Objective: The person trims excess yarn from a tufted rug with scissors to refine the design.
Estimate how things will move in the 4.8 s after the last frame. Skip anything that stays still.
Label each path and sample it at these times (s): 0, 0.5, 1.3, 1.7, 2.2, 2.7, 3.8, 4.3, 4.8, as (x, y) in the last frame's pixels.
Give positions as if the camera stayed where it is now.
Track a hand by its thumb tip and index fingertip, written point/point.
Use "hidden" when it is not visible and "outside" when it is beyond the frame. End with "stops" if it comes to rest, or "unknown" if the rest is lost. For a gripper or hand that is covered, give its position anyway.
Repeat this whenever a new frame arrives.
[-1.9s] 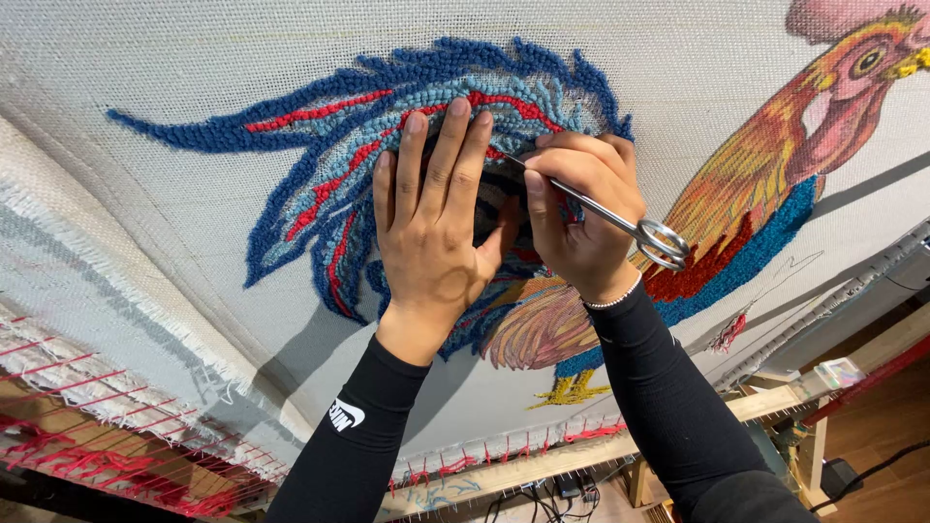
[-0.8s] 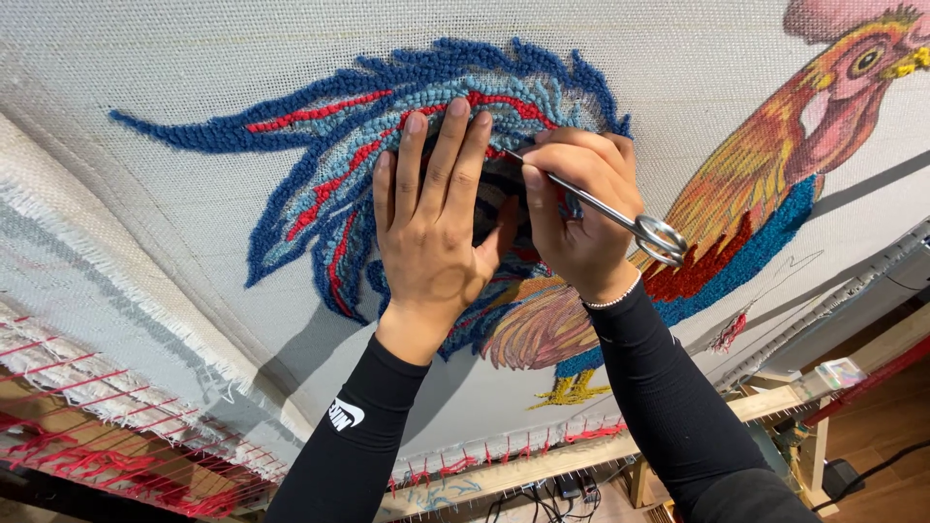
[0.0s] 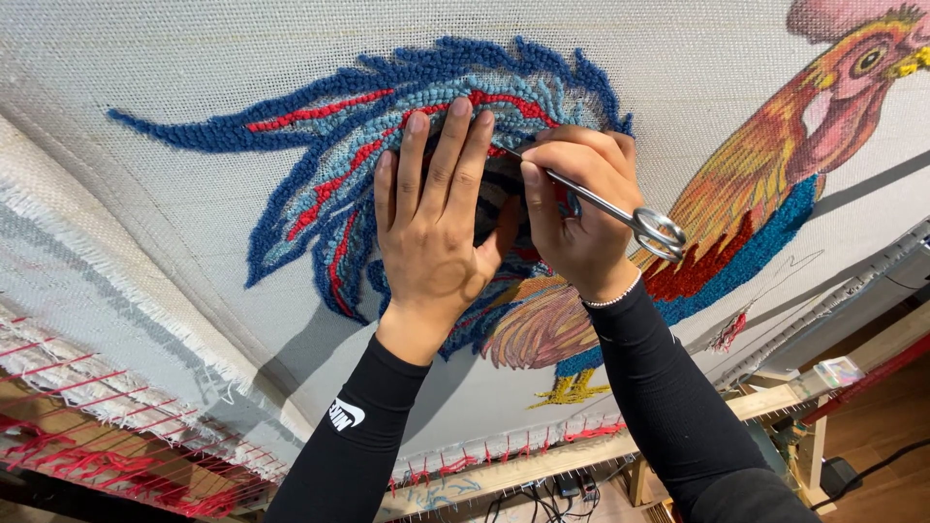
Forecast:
left hand: (502, 199)/(485, 121) (499, 203)/(488, 118) (494, 208)/(488, 122) (505, 204)/(484, 123) (498, 203)/(480, 122) (504, 206)/(483, 122) (471, 212)/(481, 120) (489, 200)/(479, 117) (496, 205)/(482, 120)

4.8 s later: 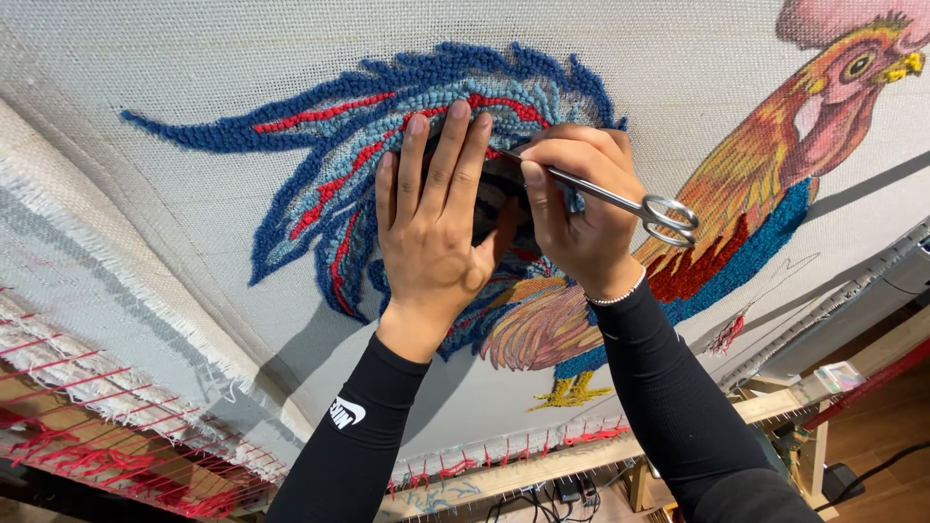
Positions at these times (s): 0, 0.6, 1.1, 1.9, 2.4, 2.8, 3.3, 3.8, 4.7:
silver metal scissors: (606, 195) (605, 192) (589, 191) (609, 192) (607, 192) (597, 187) (603, 190) (612, 193) (634, 238)
left hand: (499, 206)/(485, 123) (495, 204)/(486, 124) (465, 217)/(484, 121) (495, 207)/(487, 126) (489, 206)/(484, 124) (468, 215)/(483, 122) (483, 211)/(483, 123) (500, 213)/(486, 125) (516, 261)/(519, 237)
right hand: (524, 157)/(532, 155) (527, 154)/(532, 151) (513, 153)/(518, 152) (528, 159)/(533, 154) (525, 155)/(530, 153) (516, 151)/(521, 150) (523, 158)/(528, 153) (531, 160)/(535, 156) (549, 253)/(549, 232)

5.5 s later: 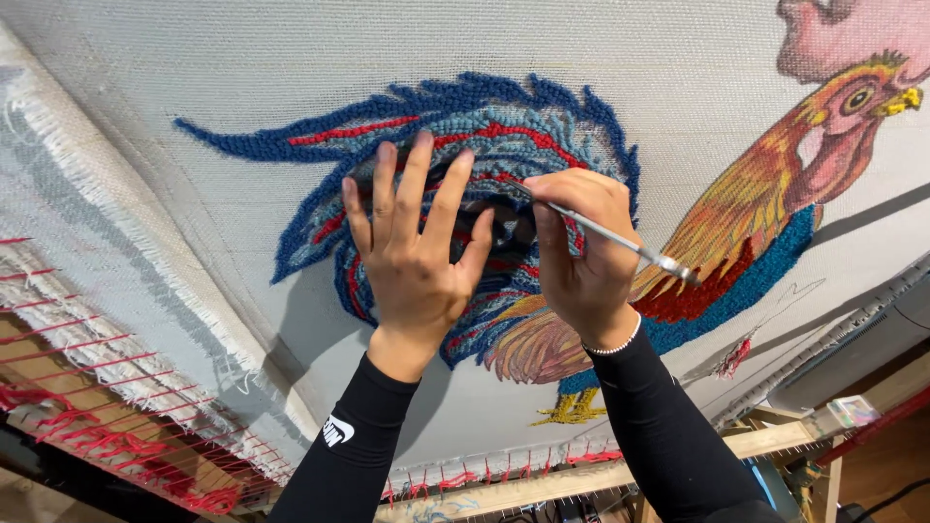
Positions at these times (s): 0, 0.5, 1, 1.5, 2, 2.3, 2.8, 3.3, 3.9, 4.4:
silver metal scissors: (612, 237) (597, 214) (568, 207) (586, 202) (588, 202) (587, 204) (589, 206) (581, 204) (583, 198) (578, 205)
left hand: (489, 210)/(467, 157) (490, 213)/(471, 154) (478, 225)/(480, 165) (486, 223)/(483, 165) stops
right hand: (537, 200)/(537, 187) (527, 185)/(526, 172) (509, 170)/(506, 163) (523, 178)/(524, 166) (524, 178)/(525, 167) (524, 177)/(525, 167) (525, 182)/(522, 170) (519, 178)/(519, 170) (523, 176)/(524, 166) (520, 178)/(517, 170)

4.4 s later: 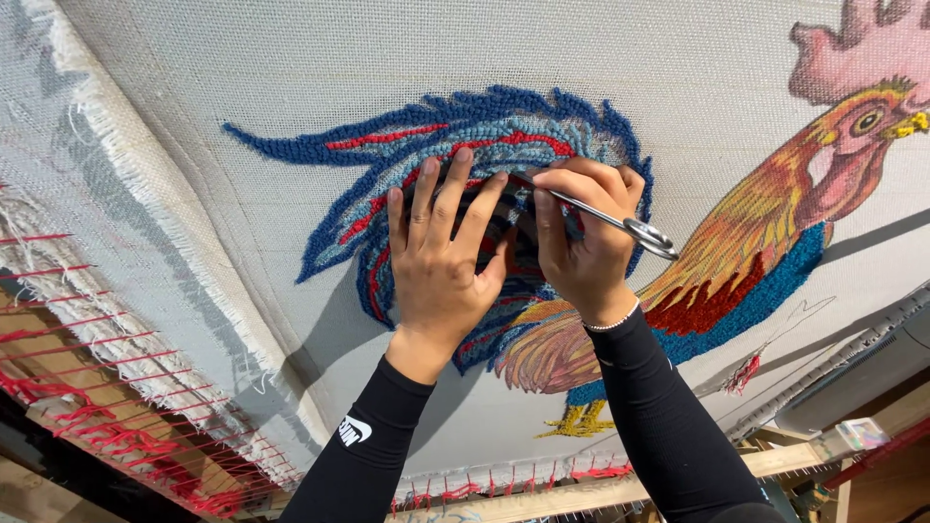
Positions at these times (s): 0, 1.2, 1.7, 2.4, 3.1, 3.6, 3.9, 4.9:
silver metal scissors: (597, 215) (606, 218) (606, 219) (611, 230) (603, 224) (602, 223) (601, 221) (614, 226)
left hand: (504, 233)/(504, 179) (505, 236)/(505, 182) (503, 235)/(505, 181) (508, 238)/(503, 181) (509, 234)/(504, 173) (507, 233)/(503, 173) (506, 234)/(504, 174) (506, 238)/(485, 167)

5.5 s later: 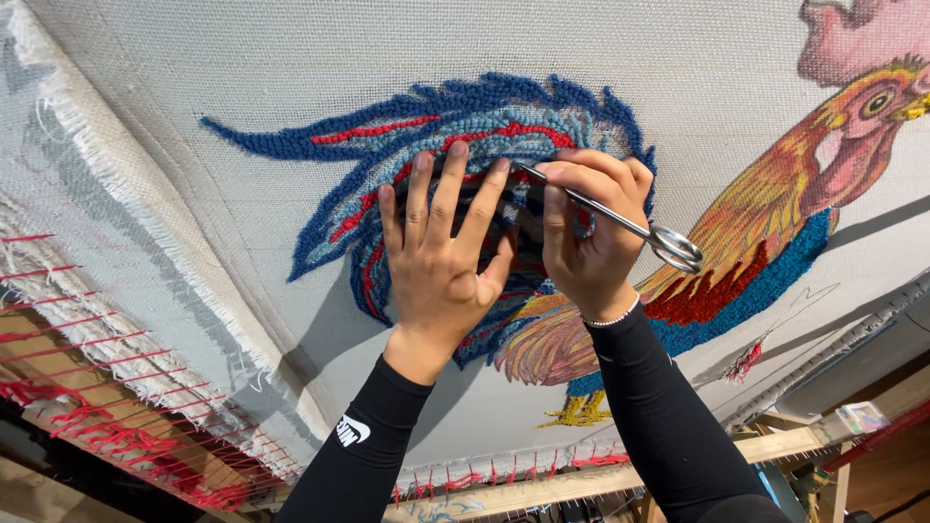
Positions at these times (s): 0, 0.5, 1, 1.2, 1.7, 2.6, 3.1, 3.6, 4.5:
silver metal scissors: (613, 218) (606, 208) (609, 210) (602, 204) (597, 202) (601, 204) (611, 211) (609, 205) (720, 234)
left hand: (505, 229)/(504, 167) (502, 232)/(507, 171) (503, 228)/(508, 171) (506, 225)/(509, 171) (493, 237)/(508, 172) (505, 229)/(510, 170) (507, 233)/(510, 170) (506, 230)/(511, 165) (535, 229)/(519, 166)
right hand: (551, 182)/(551, 172) (544, 176)/(546, 166) (546, 177)/(547, 166) (541, 172)/(542, 164) (537, 171)/(539, 162) (541, 171)/(546, 164) (545, 179)/(547, 171) (545, 174)/(547, 166) (646, 185)/(653, 173)

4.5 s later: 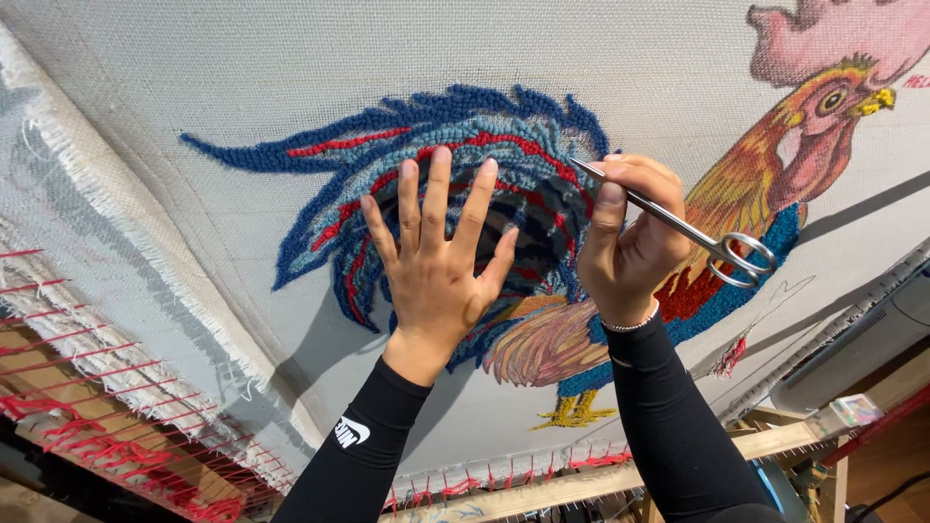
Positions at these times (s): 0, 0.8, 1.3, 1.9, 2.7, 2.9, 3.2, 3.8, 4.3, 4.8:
silver metal scissors: (677, 224) (754, 259) (757, 277) (731, 260) (712, 246) (703, 243) (702, 239) (702, 243) (685, 244) (684, 246)
left hand: (512, 228)/(491, 170) (559, 256)/(540, 185) (577, 273)/(568, 204) (596, 274)/(607, 215) (603, 261)/(611, 200) (601, 258)/(610, 196) (603, 258)/(610, 197) (606, 258)/(602, 192) (600, 259)/(602, 190) (602, 244)/(608, 189)
right hand: (609, 182)/(614, 171) (691, 218)/(700, 203) (696, 239)/(704, 224) (667, 220)/(673, 206) (651, 212)/(656, 198) (646, 209)/(653, 196) (645, 206)/(650, 197) (644, 211)/(652, 200) (632, 208)/(639, 199) (629, 214)/(638, 204)

